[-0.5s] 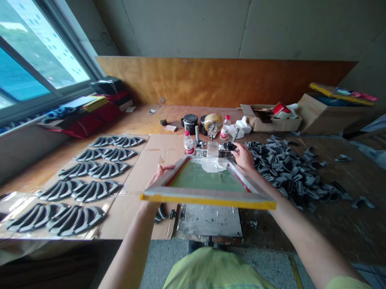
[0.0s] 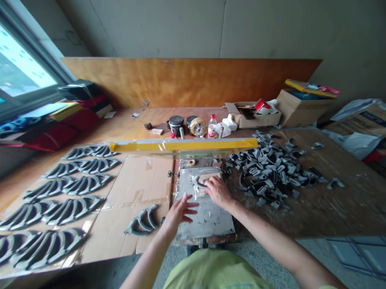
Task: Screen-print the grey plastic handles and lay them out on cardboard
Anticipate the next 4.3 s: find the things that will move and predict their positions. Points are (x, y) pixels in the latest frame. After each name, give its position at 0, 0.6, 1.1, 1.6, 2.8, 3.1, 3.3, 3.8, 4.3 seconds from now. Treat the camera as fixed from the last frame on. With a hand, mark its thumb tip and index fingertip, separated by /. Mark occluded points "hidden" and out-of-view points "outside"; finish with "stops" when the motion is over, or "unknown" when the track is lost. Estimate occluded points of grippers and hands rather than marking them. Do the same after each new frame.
screen-printing frame with green mesh: (187, 149) (187, 149) (187, 149) (193, 193) (196, 202) (195, 204) (194, 192) (197, 151) (197, 151)
small ink squeegee: (200, 151) (200, 151) (200, 151) (200, 151) (204, 188) (200, 159) (202, 150) stops
grey plastic handle: (203, 182) (123, 241) (124, 238) stops
grey plastic handle: hidden (238, 174) (209, 182) hidden hidden hidden hidden (206, 180) (113, 250)
left hand: (187, 191)/(193, 195) (127, 237)/(137, 248) (140, 185)/(145, 190) (150, 183)/(160, 185) (169, 205)/(169, 200) (164, 201)/(165, 194) (150, 182)/(161, 181) (175, 179)/(181, 182) (117, 246)/(128, 243)
right hand: (203, 193)/(204, 191) (239, 179)/(241, 173) (213, 183)/(207, 181) (222, 175)/(216, 172) (209, 186)/(204, 189) (201, 165)/(194, 153) (215, 150)/(215, 140) (208, 187)/(209, 186) (241, 178)/(241, 173)

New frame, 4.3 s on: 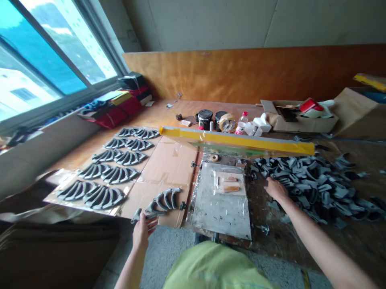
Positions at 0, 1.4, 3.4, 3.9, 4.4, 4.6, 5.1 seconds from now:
screen-printing frame with green mesh: (232, 145) (232, 145) (232, 145) (232, 145) (223, 187) (217, 199) (215, 197)
small ink squeegee: (227, 150) (227, 150) (227, 150) (227, 150) (227, 150) (227, 150) (224, 174)
bunch of grey plastic handles: hidden (165, 197) (171, 132) stops
left hand: (145, 213)/(153, 214) (162, 200)/(157, 205) (181, 142)/(180, 141) (180, 142)/(183, 153) (181, 165)/(187, 168) (191, 183)/(190, 177) (192, 186)/(191, 181)
right hand: (266, 185)/(266, 180) (233, 181)/(237, 181) unknown

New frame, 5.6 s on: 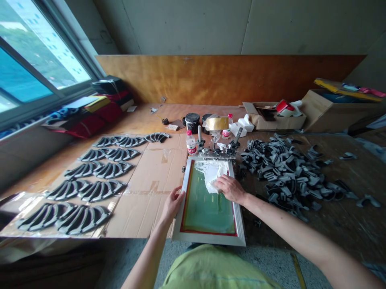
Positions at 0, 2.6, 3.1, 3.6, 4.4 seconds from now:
screen-printing frame with green mesh: (209, 200) (212, 180) (209, 200) (209, 199) (212, 165)
small ink squeegee: (215, 185) (217, 151) (215, 163) (218, 173) (219, 148)
left hand: (184, 191)/(183, 188) (167, 170)/(177, 173) (184, 199)/(182, 191) (185, 198)/(183, 194) (168, 154)/(176, 158)

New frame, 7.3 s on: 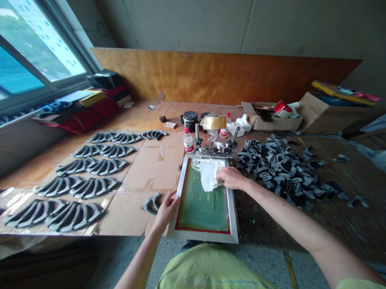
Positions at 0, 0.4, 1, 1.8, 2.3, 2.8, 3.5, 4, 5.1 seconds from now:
screen-printing frame with green mesh: (204, 198) (204, 199) (209, 148) (206, 145) (206, 145) (206, 190) (205, 198) (204, 199) (211, 146)
small ink squeegee: (217, 176) (213, 173) hidden hidden hidden (216, 150) (213, 181) (214, 184) hidden
grey plastic handle: hidden hidden (216, 181) (179, 196) (145, 210) stops
grey plastic handle: hidden hidden hidden hidden (218, 181) hidden hidden hidden (196, 196)
left hand: (179, 196)/(178, 191) (179, 195)/(178, 191) (167, 145)/(174, 151) unknown
right hand: (221, 180)/(218, 183) (216, 177)/(209, 173) (226, 177)/(227, 171) (261, 189)/(256, 191) (221, 182)/(214, 181) (236, 170)/(233, 165) (221, 183)/(216, 186) (218, 184)/(213, 186) (204, 200)/(203, 197)

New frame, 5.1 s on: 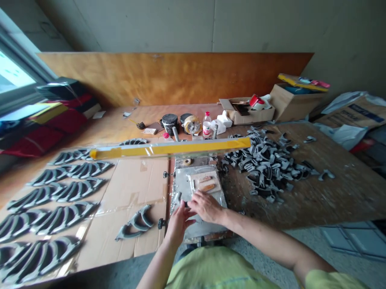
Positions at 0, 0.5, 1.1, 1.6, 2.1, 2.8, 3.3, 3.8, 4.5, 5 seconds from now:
screen-printing frame with green mesh: (175, 151) (175, 151) (175, 151) (187, 197) (193, 202) (194, 203) (191, 198) (204, 150) stops
small ink squeegee: hidden hidden hidden (199, 151) (199, 168) (199, 188) (199, 149) stops
grey plastic handle: (182, 202) (156, 216) (110, 240) stops
grey plastic handle: hidden hidden (203, 182) hidden hidden hidden hidden (203, 182) (110, 257) (111, 243)
right hand: (193, 204)/(192, 202) (251, 182)/(247, 181) (209, 183)/(203, 181) (219, 167)/(216, 168) (202, 171)/(200, 172) (205, 185)/(200, 188) (205, 152)/(203, 143) (208, 186)/(206, 184) (235, 182)/(231, 181) (219, 183)/(218, 180)

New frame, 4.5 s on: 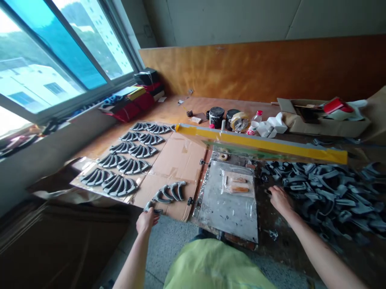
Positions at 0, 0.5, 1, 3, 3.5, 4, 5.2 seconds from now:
screen-printing frame with green mesh: (253, 147) (253, 147) (253, 147) (253, 147) (253, 147) (242, 188) (223, 197)
small ink squeegee: (241, 148) (241, 148) (241, 148) (241, 148) (241, 148) (241, 148) (239, 181)
grey plastic handle: (152, 207) (154, 197) hidden hidden hidden hidden hidden
bunch of grey plastic handles: hidden hidden (167, 192) (172, 134) stops
grey plastic handle: hidden (253, 187) (240, 184) hidden hidden hidden hidden
left hand: (154, 207)/(157, 213) (158, 197)/(154, 201) (165, 191)/(156, 199) (181, 140)/(176, 135) (191, 146)/(191, 145) (192, 159)/(198, 164) (200, 188)/(198, 181)
right hand: (272, 196)/(266, 193) (254, 190)/(254, 187) (245, 186)/(240, 185) unknown

